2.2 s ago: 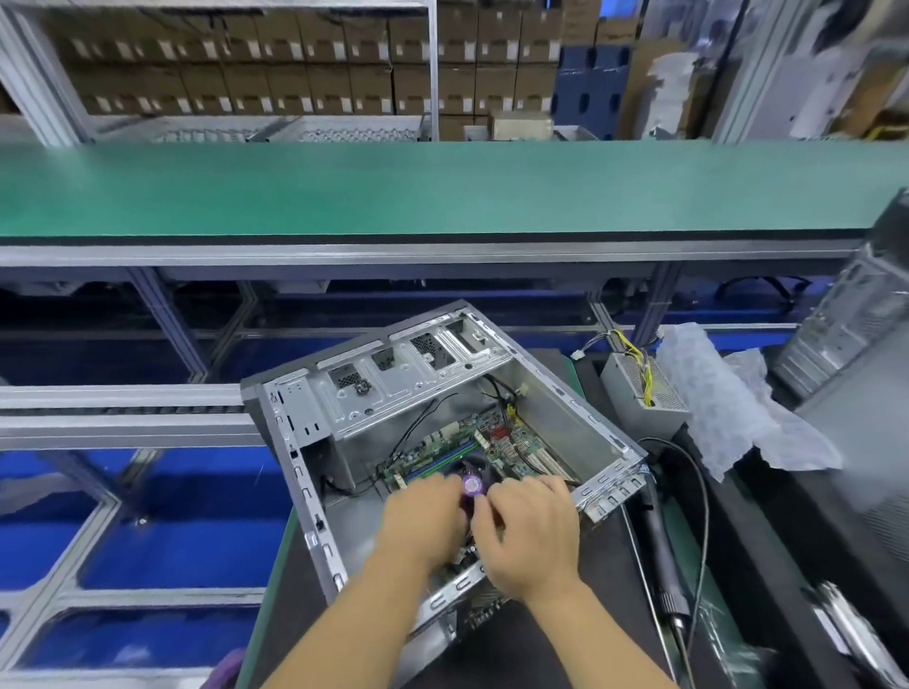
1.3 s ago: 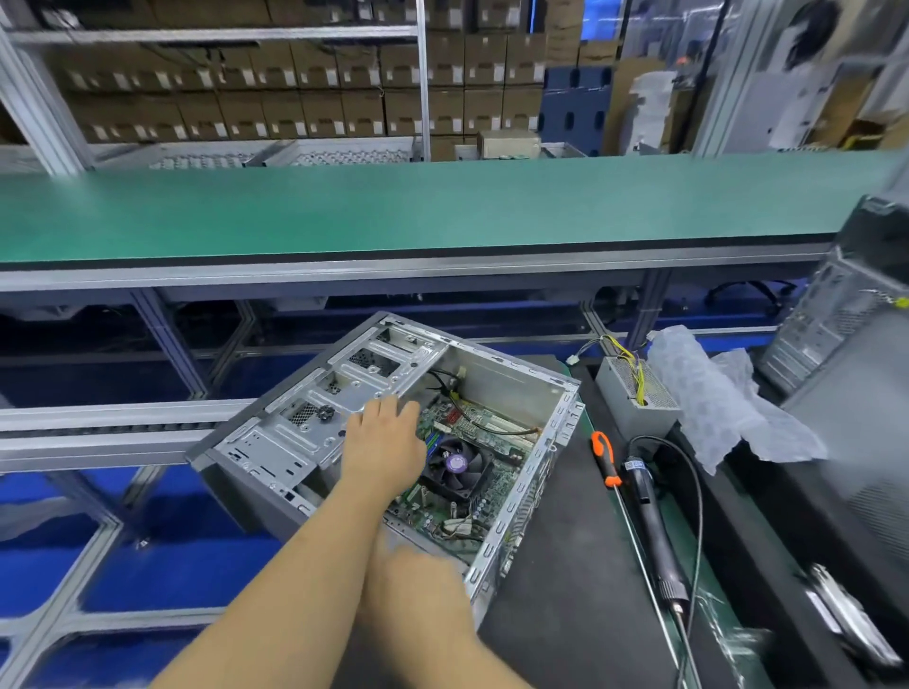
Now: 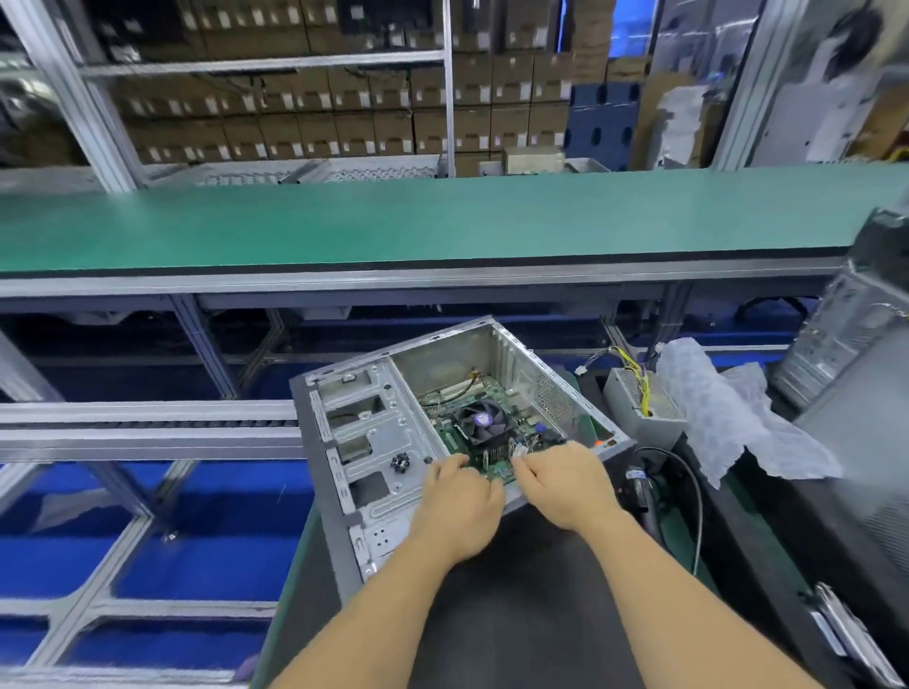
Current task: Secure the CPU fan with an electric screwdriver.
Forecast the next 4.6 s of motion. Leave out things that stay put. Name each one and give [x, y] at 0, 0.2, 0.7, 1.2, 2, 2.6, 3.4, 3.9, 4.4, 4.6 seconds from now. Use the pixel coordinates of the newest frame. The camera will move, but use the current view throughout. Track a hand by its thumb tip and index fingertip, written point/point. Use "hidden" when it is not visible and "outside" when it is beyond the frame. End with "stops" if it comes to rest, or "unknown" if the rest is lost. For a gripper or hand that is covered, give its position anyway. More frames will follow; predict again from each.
open metal computer case: [447, 440] [448, 436] [448, 450] [439, 466] [436, 478] [466, 475] [470, 485] [468, 491] [473, 506] [474, 502]
left hand: [494, 477]/[479, 514] [460, 437]/[450, 469] [426, 448]/[406, 419] [475, 466]/[426, 433] [440, 441]/[434, 428] [471, 457]/[461, 459] [481, 475]/[467, 470] [515, 437]/[488, 472] [507, 475]/[495, 497] [503, 476]/[495, 498]
right hand: [514, 455]/[543, 488] [465, 488]/[476, 508] [449, 494]/[467, 498] [511, 482]/[513, 472] [539, 486]/[536, 464] [595, 455]/[611, 422] [610, 471]/[619, 458] [581, 418]/[603, 398] [601, 445]/[600, 394] [571, 431]/[568, 409]

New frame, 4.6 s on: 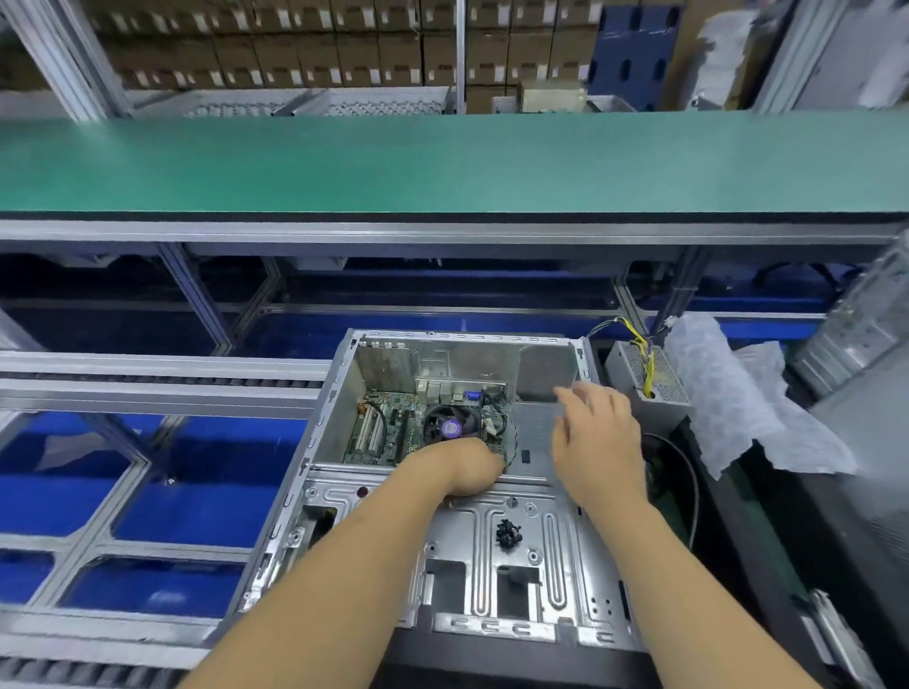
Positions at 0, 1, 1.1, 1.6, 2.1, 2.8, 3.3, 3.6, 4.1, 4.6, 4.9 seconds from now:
black electric screwdriver: [631, 488] [631, 488] [631, 488] [631, 488] [631, 488] [631, 488] [649, 497] [655, 509] [753, 487] [804, 406] [707, 326]
small black screw: hidden hidden hidden [522, 461] [495, 422] [495, 420] hidden hidden hidden hidden hidden
left hand: [485, 461]/[476, 484] [497, 445]/[480, 460] [497, 444]/[481, 459] [504, 444]/[501, 452] [491, 434]/[509, 432] [490, 424]/[494, 439] [488, 436]/[482, 451] [486, 435]/[479, 451] [486, 433]/[481, 451] [481, 454]/[473, 469] [483, 460]/[482, 467]
right hand: [562, 419]/[561, 393] [504, 510]/[506, 523] [510, 510]/[503, 518] [523, 468]/[521, 475] [496, 431]/[489, 430] [501, 421]/[489, 436] [628, 504]/[648, 512] [629, 510]/[645, 515] [726, 467]/[737, 465] [825, 357]/[797, 368] [678, 296]/[714, 300]

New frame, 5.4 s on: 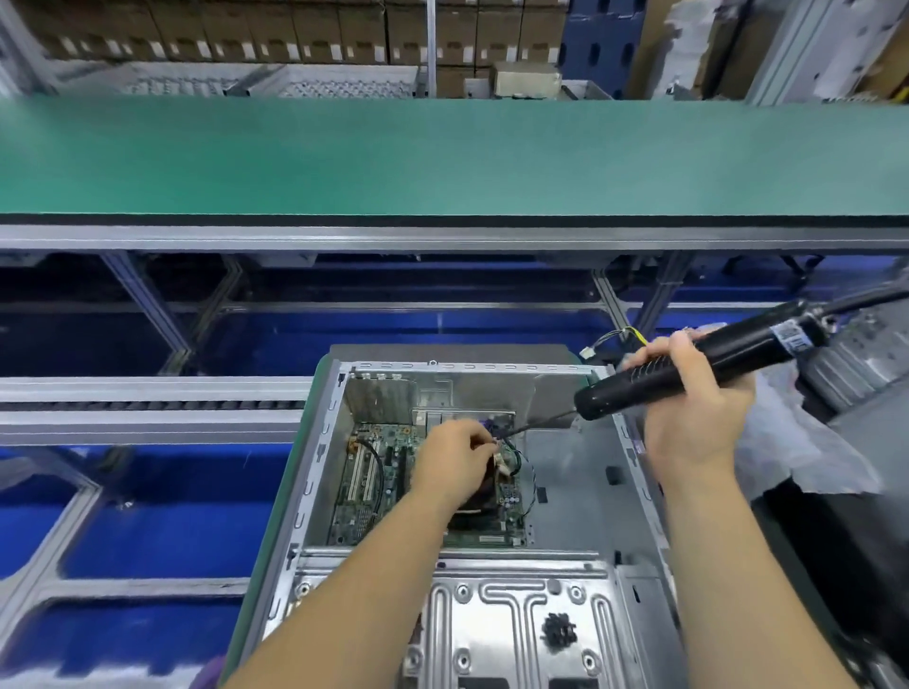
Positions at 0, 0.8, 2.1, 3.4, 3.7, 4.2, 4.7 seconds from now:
black electric screwdriver: [703, 361] [736, 367] [742, 369] [745, 374] [748, 343] [644, 320] [620, 322]
left hand: [494, 442]/[496, 450] [477, 437]/[487, 439] [480, 438]/[488, 444] [485, 438]/[491, 444] [505, 423]/[504, 429] [516, 431]/[521, 431] [494, 434]/[510, 426]
right hand: [664, 337]/[684, 339] [708, 330]/[720, 338] [716, 336]/[727, 341] [716, 334]/[727, 339] [700, 301]/[724, 319] [588, 313]/[597, 330] [570, 321]/[590, 330]

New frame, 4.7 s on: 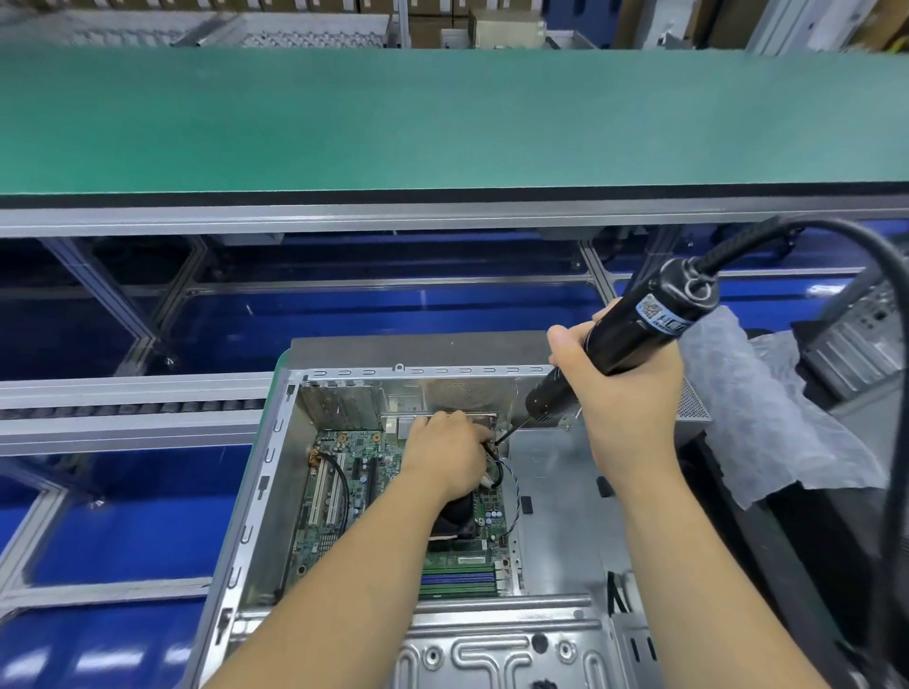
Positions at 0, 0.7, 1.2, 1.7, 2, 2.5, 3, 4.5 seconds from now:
black electric screwdriver: [622, 338] [612, 344] [593, 345] [539, 341] [546, 341] [666, 376] [748, 499] [715, 464]
small black screw: hidden hidden hidden hidden hidden hidden [560, 672] [401, 457]
left hand: [474, 439]/[491, 427] [470, 442]/[490, 442] [468, 443]/[489, 439] [470, 442]/[488, 439] [469, 442]/[488, 440] [511, 507]/[518, 513] [565, 675]/[570, 656] [395, 461]/[401, 462]
right hand: [557, 327]/[581, 337] [552, 333]/[568, 349] [527, 351]/[554, 357] [481, 359]/[507, 353] [488, 358]/[513, 353] [606, 355]/[614, 361] [758, 446]/[744, 457] [740, 416]/[720, 413]

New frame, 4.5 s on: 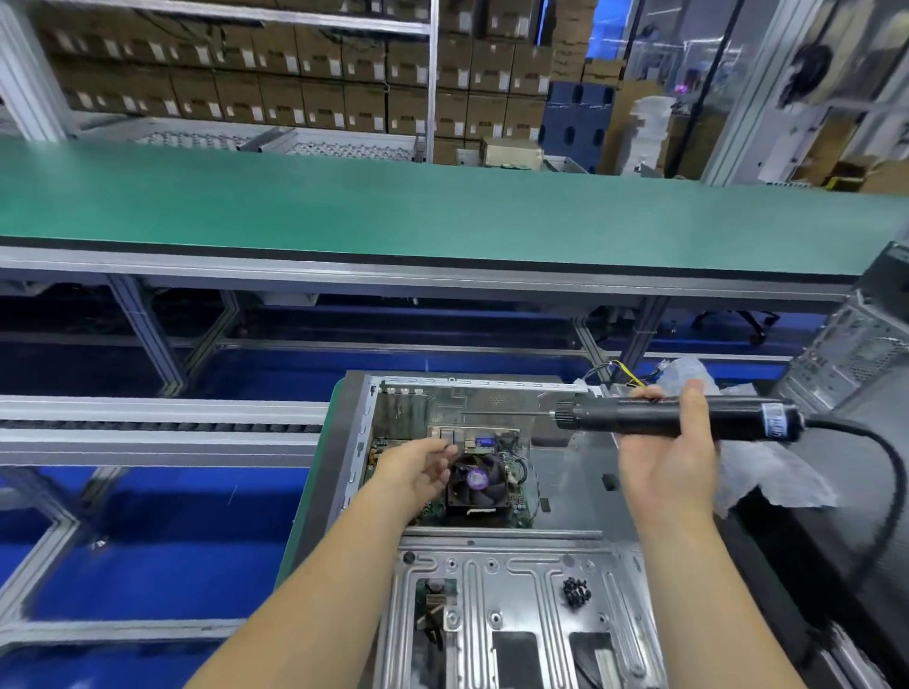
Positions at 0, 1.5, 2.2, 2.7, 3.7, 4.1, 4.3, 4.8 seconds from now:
black electric screwdriver: [679, 418] [646, 420] [626, 417] [648, 486] [514, 358] [494, 345] [489, 343] [478, 356]
small black screw: [452, 448] [435, 442] [435, 439] [450, 441] [414, 446] [416, 434] [414, 430] hidden
left hand: [447, 450]/[451, 452] [437, 450]/[443, 449] [430, 453]/[435, 442] [446, 448]/[456, 441] [415, 465]/[425, 453] [408, 465]/[414, 446] [412, 457]/[414, 443] [417, 468]/[428, 463]
right hand: [690, 385]/[680, 386] [642, 385]/[648, 390] [601, 386]/[612, 392] [605, 434]/[626, 447] [462, 349]/[482, 349] [442, 348]/[463, 347] [441, 346]/[463, 347] [432, 360]/[453, 362]

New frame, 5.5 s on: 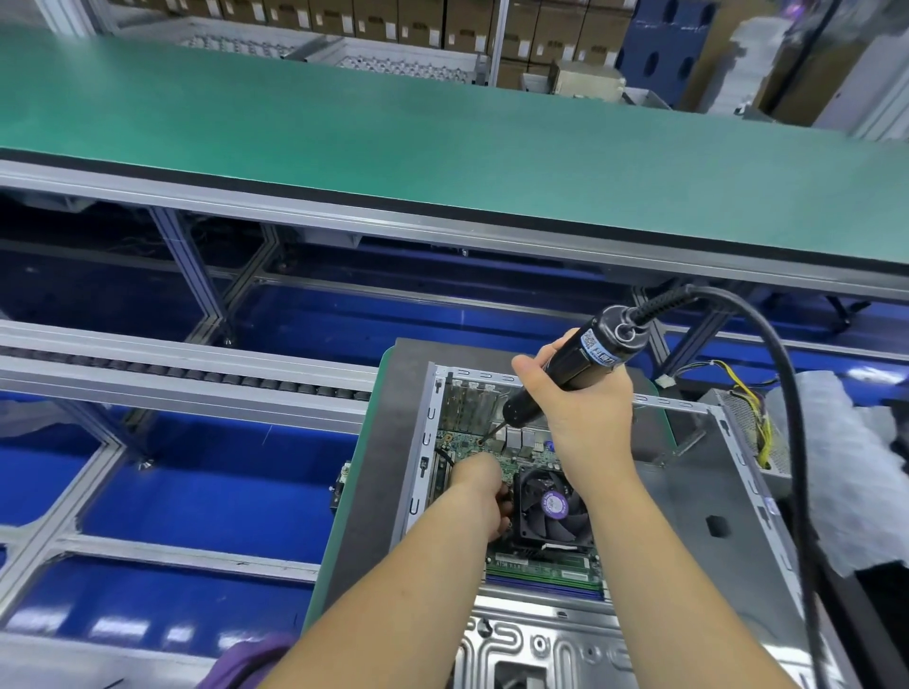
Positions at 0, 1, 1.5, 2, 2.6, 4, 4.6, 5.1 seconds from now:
black electric screwdriver: [574, 367] [530, 333] [530, 335] [627, 355] outside outside outside outside
small black screw: hidden hidden hidden hidden hidden [707, 672] [691, 565] [519, 442]
right hand: [514, 364]/[541, 367] [477, 335]/[506, 337] [475, 341]/[507, 341] [571, 334]/[597, 337] outside outside outside outside

